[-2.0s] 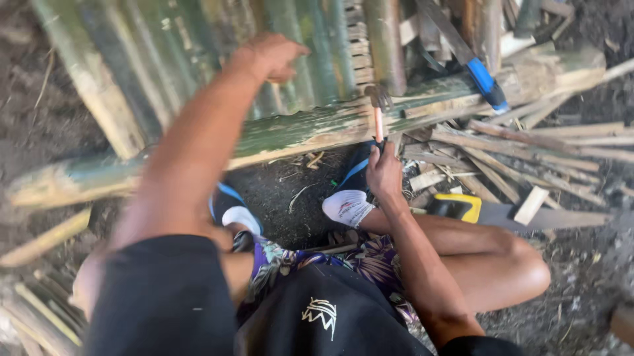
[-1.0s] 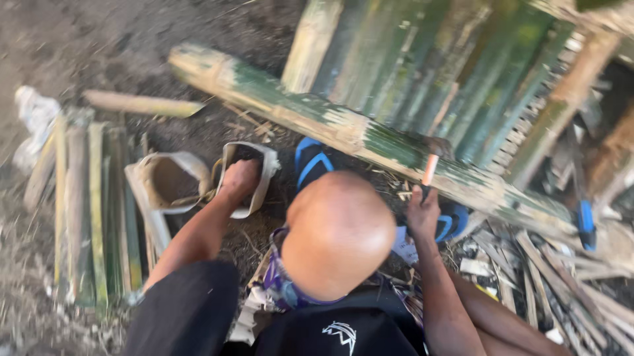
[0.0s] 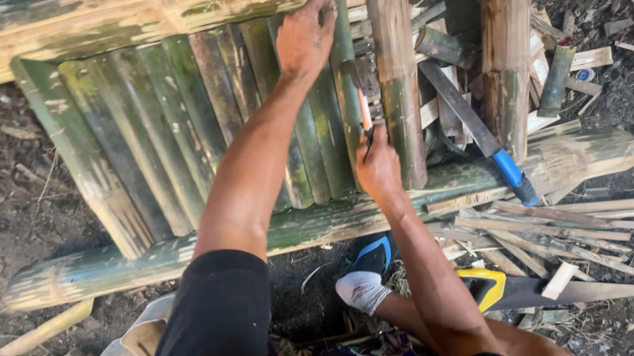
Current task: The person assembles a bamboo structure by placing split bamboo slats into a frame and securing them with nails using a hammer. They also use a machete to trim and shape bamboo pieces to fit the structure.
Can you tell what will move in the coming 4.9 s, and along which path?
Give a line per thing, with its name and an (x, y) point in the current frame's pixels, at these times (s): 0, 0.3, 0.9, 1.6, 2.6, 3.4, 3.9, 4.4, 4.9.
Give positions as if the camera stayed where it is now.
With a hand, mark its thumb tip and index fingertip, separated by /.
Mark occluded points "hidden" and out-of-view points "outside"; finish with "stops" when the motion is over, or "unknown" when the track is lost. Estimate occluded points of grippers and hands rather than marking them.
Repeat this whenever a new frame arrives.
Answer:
claw hammer with orange and black handle: (364, 109) (374, 94) (378, 50) (377, 54) (355, 36) (256, 196) (308, 226) stops
left hand: (335, 14)/(331, 6) (344, 12)/(334, 15) (338, 15)/(328, 18) (344, 88)/(338, 40) (338, 97)/(332, 37) outside outside outside outside
right hand: (365, 141)/(371, 136) (376, 128)/(374, 128) (375, 86)/(379, 79) (370, 91)/(376, 84) (358, 65)/(362, 64) (284, 217)/(280, 202) (276, 313)/(269, 299) (286, 308)/(282, 296) (282, 311)/(278, 297)

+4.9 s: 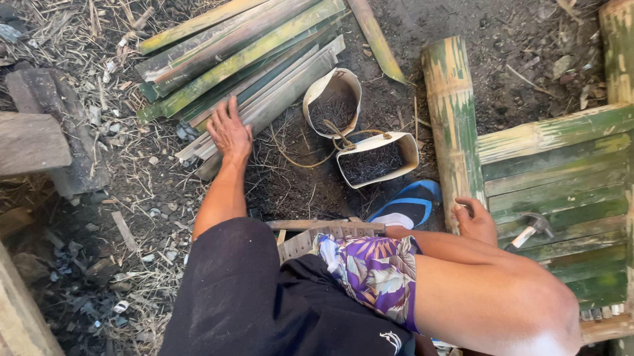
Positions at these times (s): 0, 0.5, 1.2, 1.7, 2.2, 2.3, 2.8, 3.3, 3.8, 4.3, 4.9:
machete with blue handle: (544, 351) (544, 351) (544, 351) (544, 351) (544, 351) (544, 351) (544, 351) (544, 351) outside (522, 355) (511, 339)
brownish split bamboo slat: (267, 109) (274, 108) (374, 71) outside (610, 331) (600, 326) (586, 323) (592, 327) (593, 327) (580, 310) (551, 315)
left hand: (251, 126)/(232, 98) (270, 146)/(256, 120) (347, 91)/(342, 60) outside (557, 299)/(546, 311) (553, 297)/(542, 308) (547, 291)/(544, 308) (535, 292)/(544, 311) (533, 294)/(544, 310) (518, 283)/(527, 293) (519, 338)/(525, 320)
right hand: (458, 206)/(458, 199) (455, 207)/(455, 200) (497, 235)/(498, 217) (561, 299)/(562, 291) (511, 316)/(509, 311) (509, 314)/(509, 313) (507, 306)/(501, 311) (516, 314)/(506, 314) outside outside (496, 345)/(500, 352)

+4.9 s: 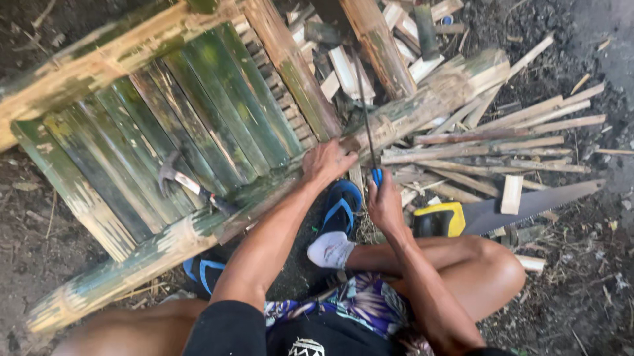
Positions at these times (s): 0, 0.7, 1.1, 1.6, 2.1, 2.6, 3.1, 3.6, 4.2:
machete with blue handle: (369, 138) (353, 145) (359, 131) (369, 120) (377, 111) (359, 137) (373, 130) stops
brownish split bamboo slat: (297, 186) (310, 186) (341, 168) (351, 143) (353, 133) (342, 190) (281, 96) (290, 100) (293, 101)
left hand: (354, 157)/(338, 145) (311, 208)/(294, 179) (326, 207)/(322, 195) (324, 207)/(320, 195) (327, 205)/(325, 189) (340, 214)/(337, 207) (282, 105)/(263, 89) (290, 105)/(267, 82) (293, 115)/(282, 84)
right hand: (371, 181)/(379, 168) (359, 182)/(368, 176) (364, 163)/(376, 158) (374, 159)/(385, 150) (380, 155)/(393, 146) (370, 172)/(381, 168) (374, 170)/(383, 168) (371, 169)/(380, 168) (372, 165)/(379, 164)

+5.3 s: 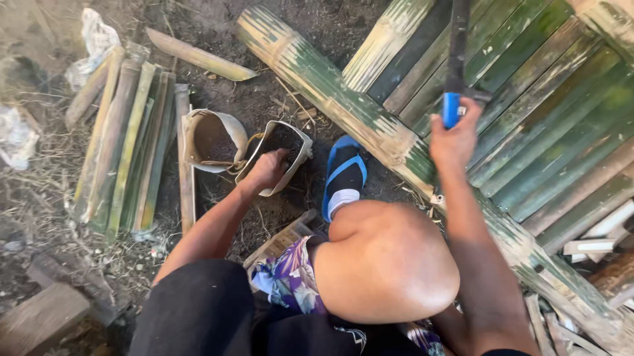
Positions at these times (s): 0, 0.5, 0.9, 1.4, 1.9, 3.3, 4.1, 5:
claw hammer with orange and black handle: (493, 104) (493, 104) (493, 104) (484, 117) (573, 270) (557, 261) (573, 278) (540, 247)
machete with blue handle: (457, 64) (578, 191) (581, 328) (574, 327) stops
left hand: (285, 163)/(287, 152) (295, 161)/(293, 160) (304, 125)/(307, 125) (573, 120)/(563, 118) (581, 218)/(587, 215) (562, 203)/(593, 213) (570, 204)/(598, 211) (427, 83)/(432, 86)
right hand: (433, 118)/(463, 103) (508, 201)/(518, 206) (535, 290)/(534, 306) (462, 158)/(495, 147) (543, 278)/(544, 277) (542, 273)/(552, 273) (551, 280)/(558, 276) (525, 262)/(530, 267)

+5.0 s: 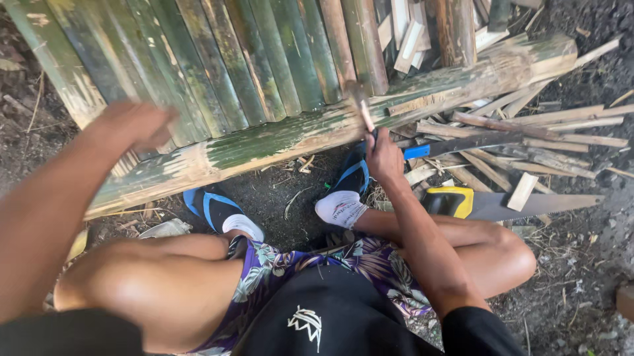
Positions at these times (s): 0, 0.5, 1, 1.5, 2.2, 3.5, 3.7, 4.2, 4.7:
claw hammer with orange and black handle: (367, 117) (375, 108) (370, 108) (384, 111) (366, 107) (375, 108) (369, 95) outside outside
left hand: (150, 134)/(165, 125) (157, 246)/(159, 249) (125, 227)/(125, 229) (332, 69)/(337, 59) (342, 81)/(346, 75) (168, 250)/(168, 244) (154, 256)/(156, 251) (127, 113)/(118, 112) outside
right hand: (371, 137)/(380, 135) (374, 130)/(381, 131) (368, 128)/(373, 131) (378, 133)/(379, 141) (370, 128)/(376, 126) (371, 126)/(371, 124) (368, 116)/(369, 128) outside outside

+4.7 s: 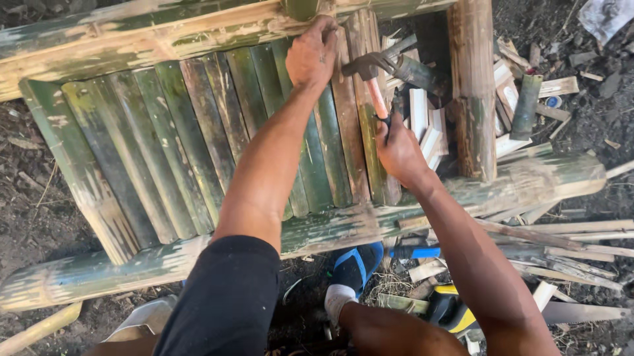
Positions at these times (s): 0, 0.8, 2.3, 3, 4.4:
claw hammer with orange and black handle: (377, 98) (367, 62) (407, 46) (374, 108) (377, 142)
left hand: (336, 31)/(332, 24) (333, 40)/(337, 32) (340, 57)/(311, 57) (200, 196)/(191, 202) (129, 342)/(130, 333)
right hand: (381, 125)/(389, 123) (372, 97)/(380, 85) (386, 88)/(390, 82) (378, 137)/(383, 134) (375, 170)/(384, 168)

